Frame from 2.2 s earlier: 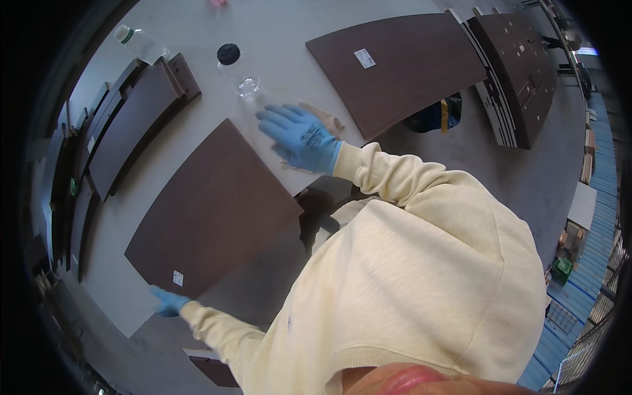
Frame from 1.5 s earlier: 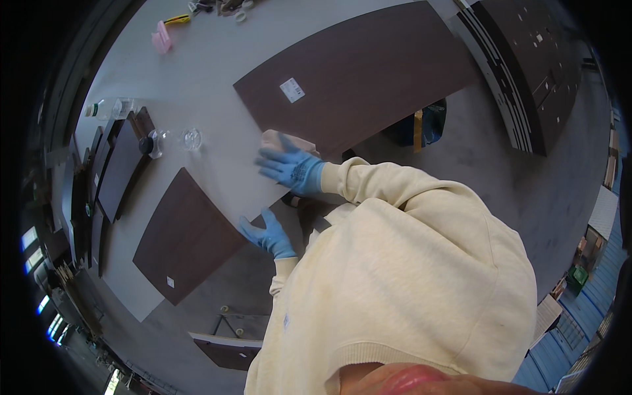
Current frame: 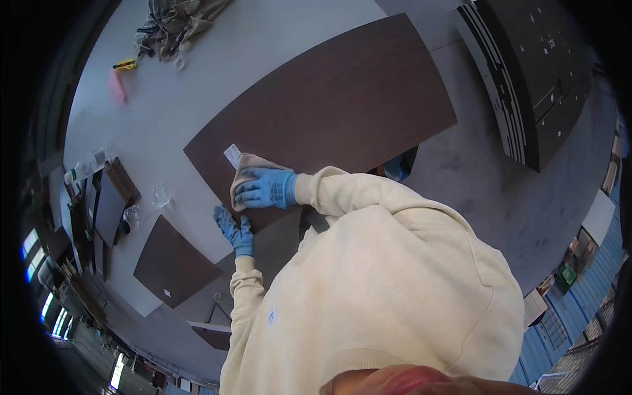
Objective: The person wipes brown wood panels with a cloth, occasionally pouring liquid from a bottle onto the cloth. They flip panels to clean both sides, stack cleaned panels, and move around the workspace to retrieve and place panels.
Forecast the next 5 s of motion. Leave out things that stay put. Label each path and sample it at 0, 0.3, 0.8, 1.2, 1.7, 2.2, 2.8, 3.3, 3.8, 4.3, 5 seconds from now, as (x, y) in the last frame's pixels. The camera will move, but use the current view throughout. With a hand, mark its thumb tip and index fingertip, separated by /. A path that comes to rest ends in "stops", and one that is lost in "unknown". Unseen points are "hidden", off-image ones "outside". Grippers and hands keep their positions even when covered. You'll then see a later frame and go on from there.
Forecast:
large brown wood panel with white label: (331, 117) (331, 117) (331, 117) (331, 117) (331, 117) (331, 117) (331, 117) (309, 134) (302, 142) (309, 136) (316, 129)
beige wiping cloth: (252, 173) (401, 44) (300, 82) (295, 55) (242, 246) (190, 141) (223, 177) (455, 90) (272, 139) (453, 115) (418, 42)
left hand: (244, 217)/(223, 206) (245, 216)/(224, 206) (247, 215)/(226, 205) (252, 211)/(228, 203) (239, 254)/(252, 233) (248, 229)/(268, 210) (239, 254)/(263, 218) (245, 231)/(262, 217) (239, 239)/(260, 216) (245, 230)/(257, 216) (250, 234)/(261, 225)
right hand: (273, 145)/(260, 132) (389, 62)/(395, 49) (311, 88)/(312, 75) (297, 73)/(290, 59) (250, 244)/(234, 248) (194, 156)/(179, 157) (235, 195)/(215, 198) (445, 99)/(443, 90) (277, 168)/(259, 164) (437, 128)/(432, 116) (405, 14)/(405, 23)

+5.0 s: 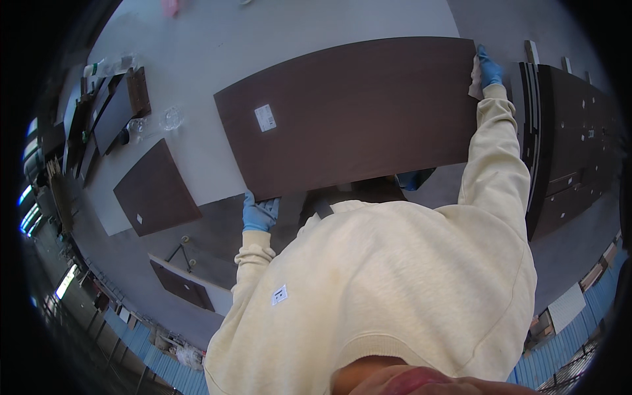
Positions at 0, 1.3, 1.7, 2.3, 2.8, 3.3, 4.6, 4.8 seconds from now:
large brown wood panel with white label: (351, 114) (344, 35) (336, 47) (330, 105) (351, 126) stops
beige wiping cloth: (476, 77) hidden hidden (535, 87) (495, 119) (358, 149) (344, 108) (335, 104)
clear plastic bottle with black cap: (153, 124) (153, 124) (153, 124) (153, 124) (153, 124) (153, 124) (157, 108) (270, 176)
left hand: (245, 190)/(258, 185) (192, 103)/(215, 88) (184, 117)/(202, 108) (164, 201)/(191, 169) (264, 190)/(272, 180) (269, 186)/(283, 179) (161, 97)/(150, 96) (276, 144)/(292, 140)
right hand: (476, 48)/(473, 55) (557, 39)/(554, 35) (538, 32)/(548, 36) (576, 103)/(553, 79) (504, 120)/(503, 117) (346, 139)/(376, 111) (370, 95)/(346, 86) (365, 91)/(339, 81)

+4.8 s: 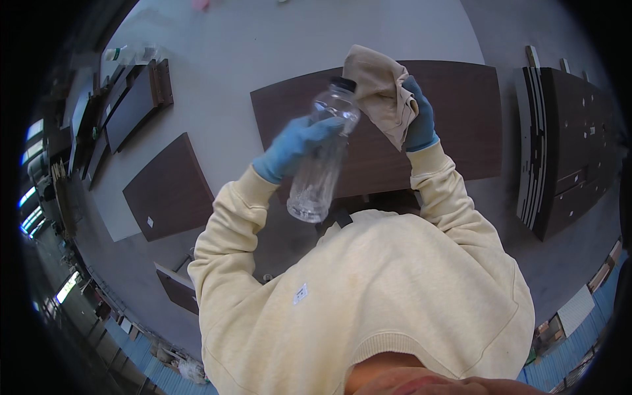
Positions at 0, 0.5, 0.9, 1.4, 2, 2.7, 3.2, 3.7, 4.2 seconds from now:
large brown wood panel with white label: (377, 133) (377, 133) (377, 133) (377, 133) (377, 133) (384, 125) (377, 121) (368, 124) (373, 129)
beige wiping cloth: (380, 91) (396, 97) (408, 102) (410, 106) (341, 84) (279, 99) (273, 110) (407, 141) (368, 160)
clear plastic bottle with black cap: (322, 153) (361, 169) (381, 167) (374, 159) (193, 91) (194, 102) stops
left hand: (331, 120)/(340, 122) (364, 114)/(393, 147) (388, 112)/(411, 146) (401, 123)/(397, 141) (200, 82)/(184, 78) (288, 194)/(292, 195) (289, 193)/(294, 187) (267, 188)/(294, 187) (276, 190)/(289, 185)
right hand: (410, 79)/(383, 71) (426, 87)/(397, 82) (437, 94)/(419, 88) (441, 97)/(428, 91) (320, 100)/(327, 73) (269, 124)/(262, 104) (266, 135)/(255, 120) (374, 152)/(385, 133) (355, 180)/(356, 158)

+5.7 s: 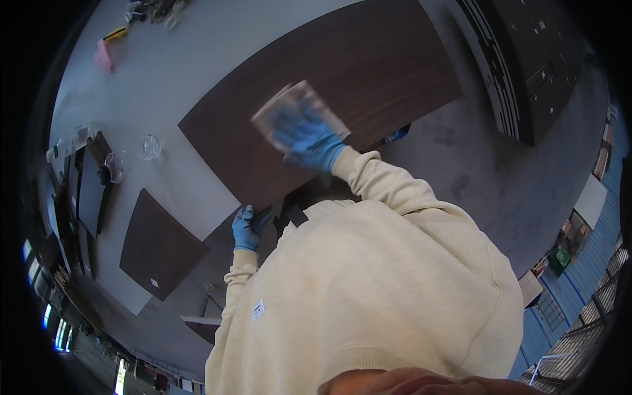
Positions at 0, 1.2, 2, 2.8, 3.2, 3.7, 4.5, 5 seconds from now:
large brown wood panel with white label: (324, 99) (312, 95) (316, 96) (317, 103) (313, 99) (318, 96) (317, 98) (304, 92)
beige wiping cloth: (296, 117) (423, 23) outside (289, 44) (222, 151) (411, 89) outside outside
left hand: (250, 207)/(252, 199) (251, 208)/(253, 200) (247, 213)/(248, 209) (252, 207)/(252, 204) (246, 208)/(251, 200) (240, 203)/(246, 194) (238, 202)/(242, 195) (209, 230)/(219, 200)
right hand: (296, 151)/(284, 125) (401, 30)/(420, 14) (390, 5)/outside (259, 76)/(255, 46) (226, 191)/(203, 180) (395, 119)/(395, 93) outside outside

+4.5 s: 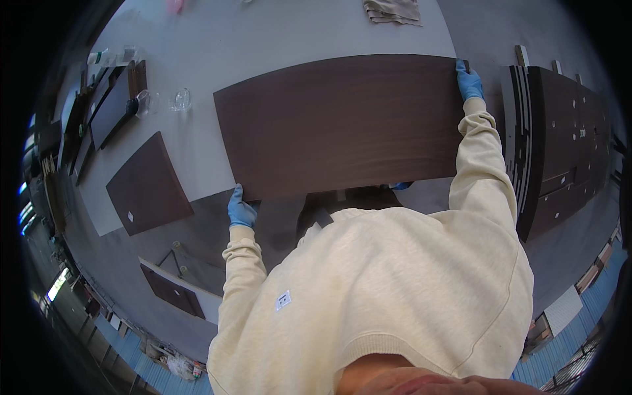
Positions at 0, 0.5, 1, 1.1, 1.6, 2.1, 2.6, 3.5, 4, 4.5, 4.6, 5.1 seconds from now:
large brown wood panel with white label: (346, 123) (334, 125) (380, 266) (395, 265) (507, 290) (520, 275) (523, 290) (561, 275) (581, 254) (593, 224) (594, 219) (596, 196)
left hand: (237, 184)/(244, 179) (203, 197)/(223, 175) (178, 166)/(210, 139) (194, 156)/(231, 132) (496, 127)/(503, 104) (551, 213)/(538, 197) (559, 256)/(557, 251) (579, 244)/(576, 238) (592, 228)/(589, 224) (595, 206)/(591, 204) (595, 201)/(591, 200) (594, 186)/(591, 187)
right hand: (456, 55)/(466, 66) (554, 94)/(543, 90) (550, 318)/(568, 270) (535, 314)/(544, 282) (512, 341)/(519, 332) (505, 313)/(504, 304) (494, 325)/(490, 319) (550, 301)/(548, 297) (577, 273)/(575, 269) (598, 235)/(595, 232) (599, 230)/(596, 226) (601, 206)/(598, 201)

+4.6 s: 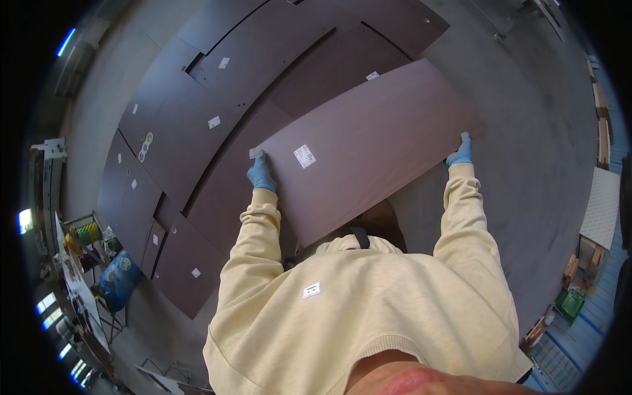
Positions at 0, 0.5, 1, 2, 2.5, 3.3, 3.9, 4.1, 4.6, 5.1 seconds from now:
large brown wood panel with white label: (367, 150) (363, 86) (354, 75) (351, 83) (351, 82) (348, 85) (347, 85) stops
left hand: (261, 149)/(263, 158) (273, 109)/(278, 121) (275, 114)/(279, 125) (323, 149)/(330, 153) (323, 155)/(332, 154) (328, 150)/(331, 150) (328, 150)/(330, 150) stops
right hand: (466, 130)/(455, 130) (440, 70)/(426, 72) (419, 57)/(408, 63) (395, 64)/(404, 74) (392, 42)/(401, 35) (394, 46)/(407, 38) (396, 48)/(409, 39) (407, 57)/(423, 56) (409, 67)/(405, 75) (407, 66)/(405, 75)

